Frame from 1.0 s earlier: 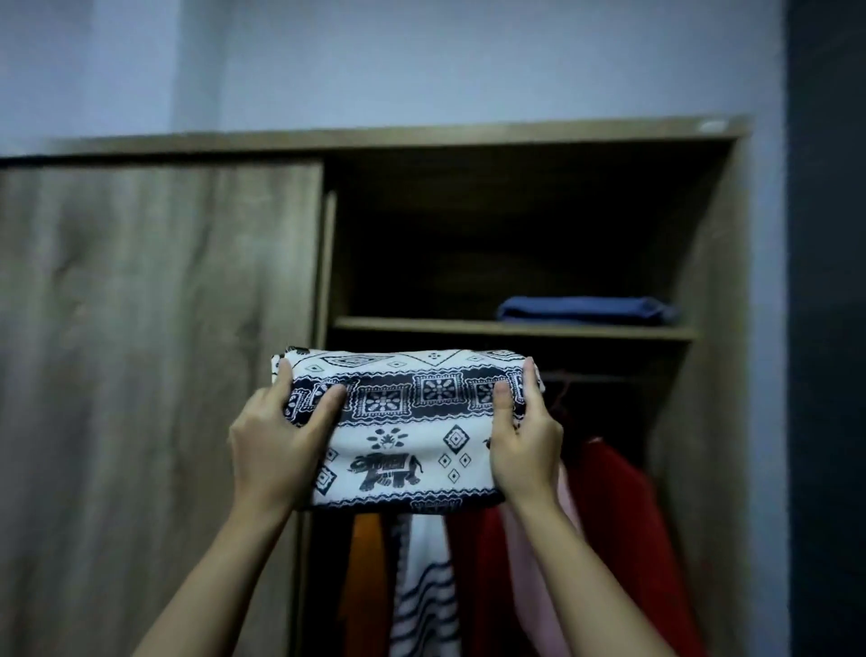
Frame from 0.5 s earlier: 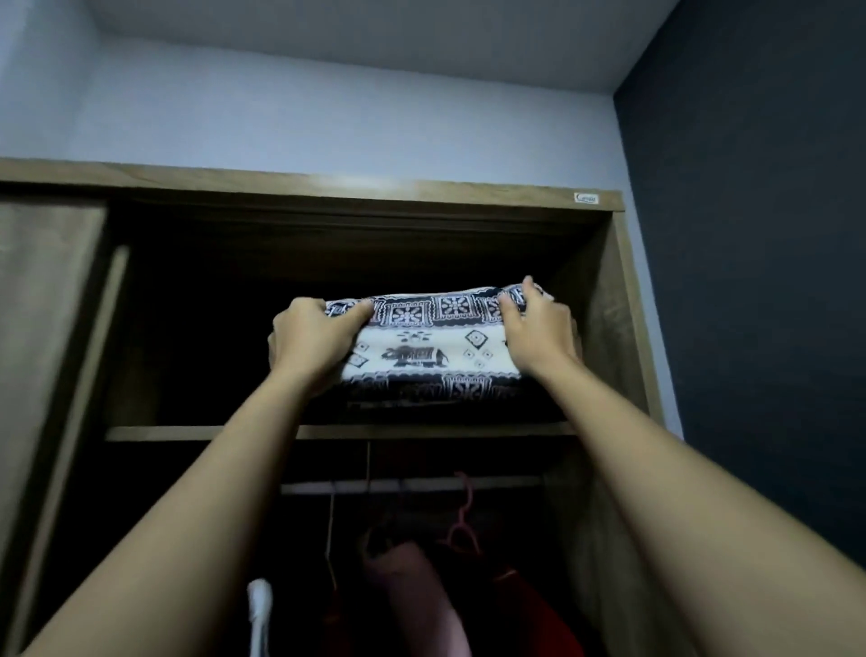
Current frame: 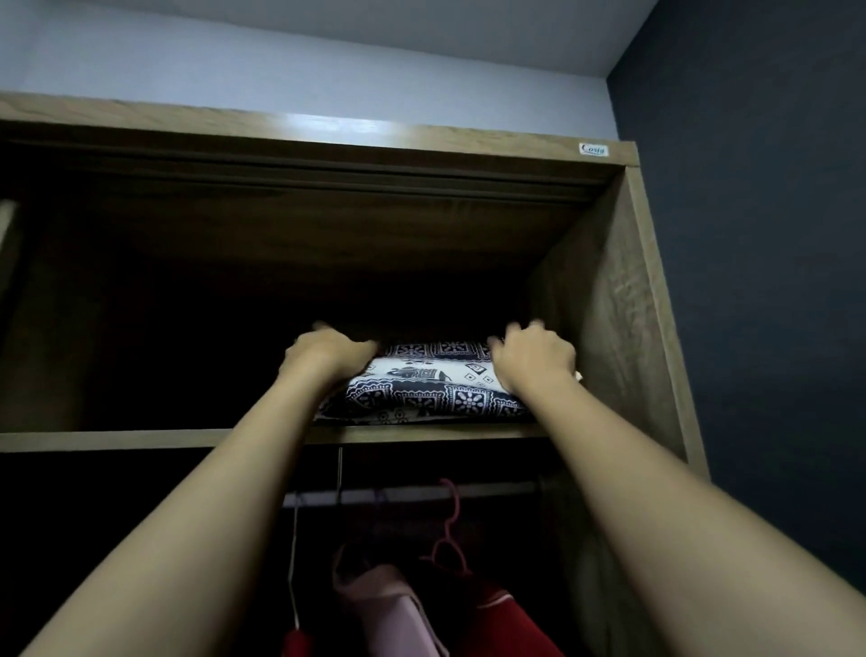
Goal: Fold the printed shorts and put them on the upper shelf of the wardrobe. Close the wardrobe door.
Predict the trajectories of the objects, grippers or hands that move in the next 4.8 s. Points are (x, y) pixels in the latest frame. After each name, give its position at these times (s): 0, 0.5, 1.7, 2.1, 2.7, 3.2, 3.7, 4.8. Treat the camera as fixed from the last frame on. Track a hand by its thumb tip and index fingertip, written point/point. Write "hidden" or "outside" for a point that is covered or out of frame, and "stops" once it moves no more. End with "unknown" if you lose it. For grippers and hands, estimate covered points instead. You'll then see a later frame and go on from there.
black and white elephant-print shorts: (430, 382) (428, 383) (427, 368) (427, 336) (449, 373) (454, 379) (453, 373) hidden
left hand: (377, 342)/(320, 340) (408, 412)/(398, 361) (366, 373)/(391, 354) (378, 338)/(390, 316) (390, 373)/(421, 352) (402, 375)/(418, 349) (219, 474)/(236, 411) outside
right hand: (496, 341)/(516, 336) (456, 422)/(461, 363) (500, 376)/(456, 361) (499, 342)/(456, 323) (530, 387)/(486, 371) (503, 373)/(501, 353) (281, 605)/(280, 518) unknown

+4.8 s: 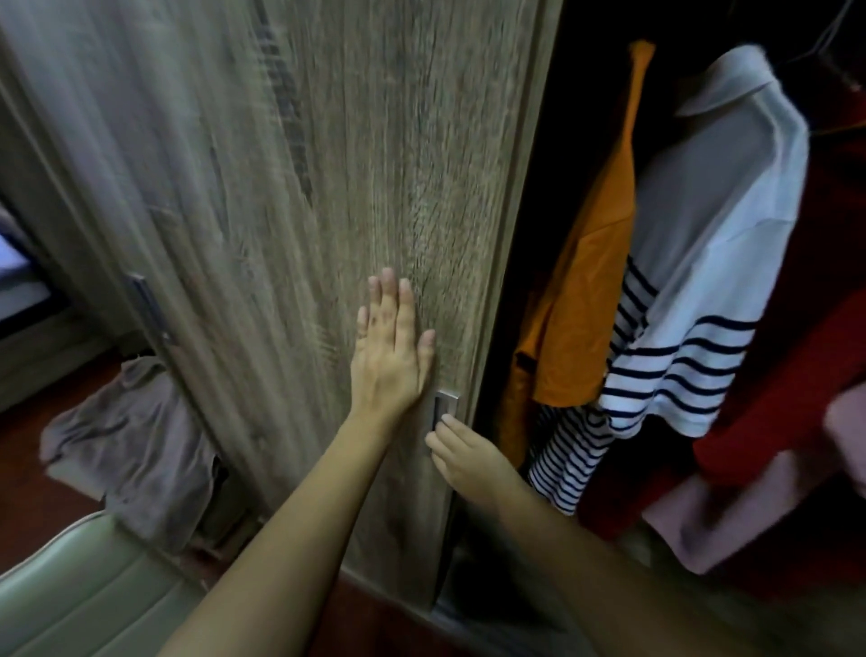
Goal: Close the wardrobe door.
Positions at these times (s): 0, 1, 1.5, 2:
wooden sliding wardrobe door: (304, 257) (552, 319) outside outside
left hand: (426, 327)/(400, 275) (700, 413)/(744, 363) outside outside
right hand: (452, 473)/(439, 450) (635, 565)/(637, 549) outside outside

